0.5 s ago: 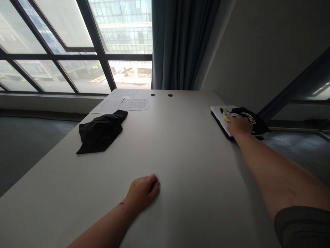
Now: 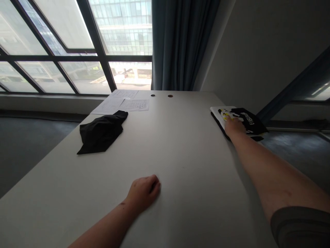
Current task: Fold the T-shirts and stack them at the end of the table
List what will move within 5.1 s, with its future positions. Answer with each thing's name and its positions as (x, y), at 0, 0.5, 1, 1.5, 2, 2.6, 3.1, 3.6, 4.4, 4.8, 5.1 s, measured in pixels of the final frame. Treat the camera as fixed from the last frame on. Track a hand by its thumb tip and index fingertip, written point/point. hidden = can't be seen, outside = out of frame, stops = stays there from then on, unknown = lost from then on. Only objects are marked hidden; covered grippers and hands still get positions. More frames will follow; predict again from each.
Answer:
black Nike T-shirt: (102, 132) (102, 132) (102, 132) (99, 131) (143, 171) (153, 164) (157, 168) (155, 164) (171, 228) (162, 196) (162, 190)
left hand: (157, 184)/(156, 187) (157, 184)/(156, 187) (109, 142)/(101, 133) (92, 133)/(94, 130) (148, 188)/(154, 186) (142, 179)/(148, 177) (146, 176)/(148, 176) unknown
right hand: (228, 123)/(228, 118) (219, 131)/(226, 124) (206, 158)/(205, 149) (182, 179)/(181, 166) (176, 192)/(168, 180) (168, 178)/(164, 177) (167, 187)/(170, 182) (182, 171)/(185, 170) (231, 195)/(219, 177) (206, 161)/(205, 161) (179, 184)/(176, 174)

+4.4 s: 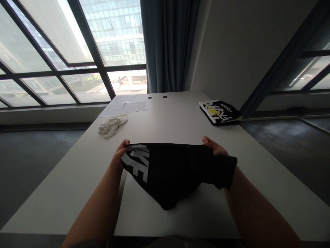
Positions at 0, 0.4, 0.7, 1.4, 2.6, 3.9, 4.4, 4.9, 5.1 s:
black Nike T-shirt: (173, 171) (165, 164) (165, 161) (163, 161) (168, 171) (165, 176) (165, 180) stops
left hand: (130, 145)/(129, 144) (130, 142)/(130, 141) (150, 158)/(152, 152) (149, 156)/(145, 161) (128, 149)/(128, 148) (145, 149)/(145, 145) (152, 153)/(156, 145) (154, 151)/(152, 145) (151, 149)/(148, 145)
right hand: (208, 149)/(202, 143) (195, 137)/(195, 138) (178, 159)/(175, 152) (175, 159)/(174, 155) (183, 147)/(181, 141) (176, 151)/(177, 144) (173, 152)/(170, 145) (175, 151)/(177, 143) (175, 150)/(174, 142)

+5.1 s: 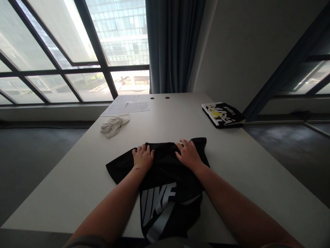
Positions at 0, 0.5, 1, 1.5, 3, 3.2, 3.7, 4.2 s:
left hand: (153, 150)/(150, 146) (153, 151)/(152, 144) (158, 154)/(160, 149) (157, 154)/(158, 148) (146, 149)/(140, 142) (146, 152)/(140, 144) (150, 153)/(149, 145) (149, 151)/(145, 144)
right hand: (177, 152)/(176, 144) (171, 163)/(175, 164) (172, 156)/(171, 154) (177, 152)/(177, 153) (202, 151)/(206, 144) (206, 152)/(210, 151) (198, 149)/(195, 145) (219, 138)/(218, 132)

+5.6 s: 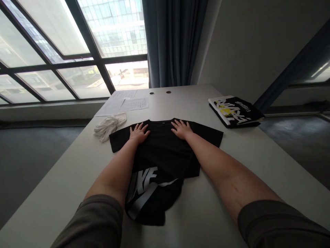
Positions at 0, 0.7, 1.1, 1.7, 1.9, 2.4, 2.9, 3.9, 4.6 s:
black Nike T-shirt: (161, 161) (164, 157) (167, 155) (169, 154) (172, 155) (170, 152) (169, 156) (171, 166) (171, 176)
left hand: (150, 131)/(147, 125) (148, 150)/(147, 140) (154, 209)/(158, 201) (128, 184)/(132, 178) (127, 181)/(130, 177) (138, 184)/(138, 168) (131, 180)/(131, 177) (115, 185)/(117, 183) (126, 240)/(119, 242)
right hand: (172, 129)/(172, 122) (175, 127)/(175, 120) (192, 162)/(192, 160) (219, 162)/(212, 159) (228, 163)/(222, 155) (196, 176)/(195, 168) (214, 169)/(211, 167) (256, 222)/(247, 213) (214, 228)/(200, 203)

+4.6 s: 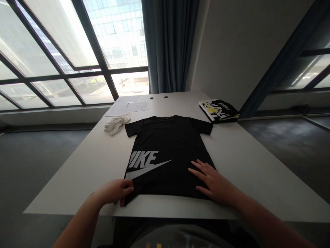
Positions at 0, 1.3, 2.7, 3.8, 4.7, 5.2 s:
black Nike T-shirt: (168, 156) (174, 161) stops
left hand: (135, 189)/(130, 194) (138, 147)/(135, 141) (132, 130)/(128, 125) (133, 130)/(130, 124) (135, 132)/(131, 125) (137, 129)/(137, 118)
right hand: (197, 186)/(189, 171) (212, 146)/(209, 140) (209, 125)/(209, 120) (187, 128)/(188, 124) (192, 122)/(191, 118) (223, 129)/(219, 128)

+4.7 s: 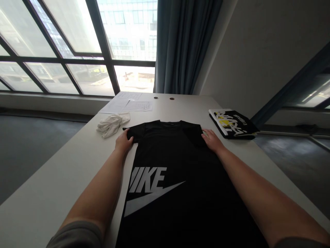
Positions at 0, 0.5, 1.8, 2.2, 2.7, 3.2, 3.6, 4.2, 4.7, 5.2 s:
black Nike T-shirt: (173, 176) (173, 175) (172, 174) (169, 172) (169, 172) (169, 172) (169, 172) (171, 169) (169, 169) (173, 173)
left hand: (133, 137)/(130, 129) (136, 134)/(137, 122) (153, 128)/(147, 123) (154, 127)/(150, 122) (145, 169)/(144, 156) (138, 174)/(137, 161) (118, 208)/(121, 187) (108, 218)/(112, 210) (98, 218)/(98, 220) (146, 234)/(147, 232)
right hand: (202, 135)/(201, 129) (241, 151)/(235, 148) (212, 161)/(207, 151) (209, 161)/(206, 149) (200, 174)/(198, 158) (197, 188)/(192, 170) (187, 195)/(181, 184) (135, 131)/(140, 127) (137, 127)/(138, 127) (161, 128)/(162, 125)

